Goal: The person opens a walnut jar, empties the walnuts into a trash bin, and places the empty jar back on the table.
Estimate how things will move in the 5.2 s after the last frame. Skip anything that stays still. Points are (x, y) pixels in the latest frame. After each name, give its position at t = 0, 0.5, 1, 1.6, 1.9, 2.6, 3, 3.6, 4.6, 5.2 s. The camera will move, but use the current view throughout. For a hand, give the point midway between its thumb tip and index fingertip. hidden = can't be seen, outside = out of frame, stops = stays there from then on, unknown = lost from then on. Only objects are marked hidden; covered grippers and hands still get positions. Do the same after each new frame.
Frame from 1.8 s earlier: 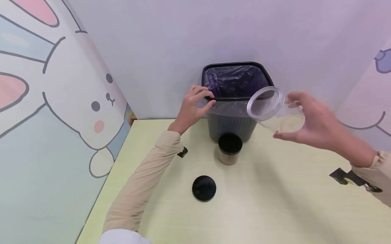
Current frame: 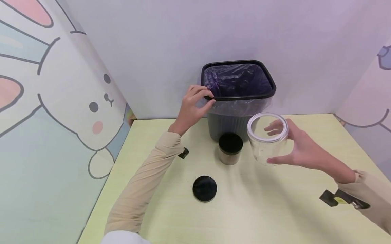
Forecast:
clear jar with silver rim: (268, 139) (263, 145) (259, 151) (253, 159) (249, 163) (240, 173) (237, 179) stops
right hand: (271, 146) (265, 152) (260, 158) (253, 165) (248, 168) (241, 177) (240, 182) (237, 187) (248, 185) (255, 167)

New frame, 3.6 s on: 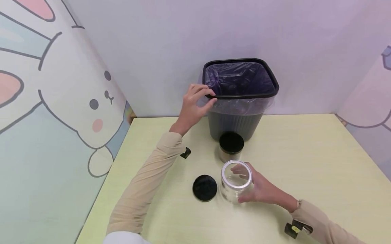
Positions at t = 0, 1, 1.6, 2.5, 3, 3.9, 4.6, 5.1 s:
clear plastic walnut jar: (231, 151) (231, 151) (231, 151) (231, 151) (231, 150) (237, 147) (239, 142) (239, 141)
left hand: (216, 97) (210, 100) (212, 110) (214, 123) (219, 127) (225, 135) (235, 139) (235, 139)
right hand: (238, 186) (248, 184) (256, 167) (245, 153) (239, 152) (236, 151) (238, 146) (237, 144)

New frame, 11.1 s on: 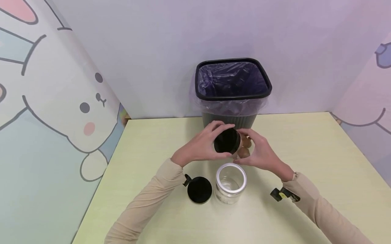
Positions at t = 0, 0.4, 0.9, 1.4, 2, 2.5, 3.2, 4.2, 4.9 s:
clear plastic walnut jar: (238, 144) (238, 144) (238, 145) (238, 144) (239, 144) (239, 144) (241, 143) (244, 140) (248, 137)
round black jar lid: (227, 141) (226, 142) (226, 141) (226, 142) (224, 139) (217, 139) (211, 141) (205, 148) (205, 153)
left hand: (233, 142) (230, 149) (234, 143) (229, 147) (230, 140) (224, 139) (218, 142) (212, 150) (211, 154)
right hand: (237, 148) (237, 148) (236, 148) (237, 148) (237, 148) (239, 148) (243, 148) (248, 143) (252, 142)

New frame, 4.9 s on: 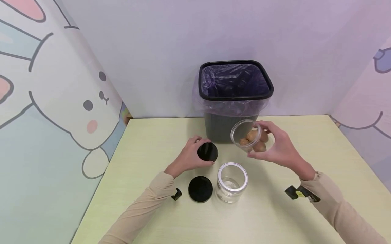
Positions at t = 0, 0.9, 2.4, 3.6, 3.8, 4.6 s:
clear plastic walnut jar: (250, 137) (254, 135) (263, 127) (275, 108) (278, 105) (281, 89)
round black jar lid: (207, 152) (207, 157) (206, 160) stops
left hand: (213, 154) (212, 159) (210, 152) (201, 118) (199, 114) (200, 100)
right hand: (254, 141) (258, 140) (268, 131) (281, 114) (283, 110) (287, 95)

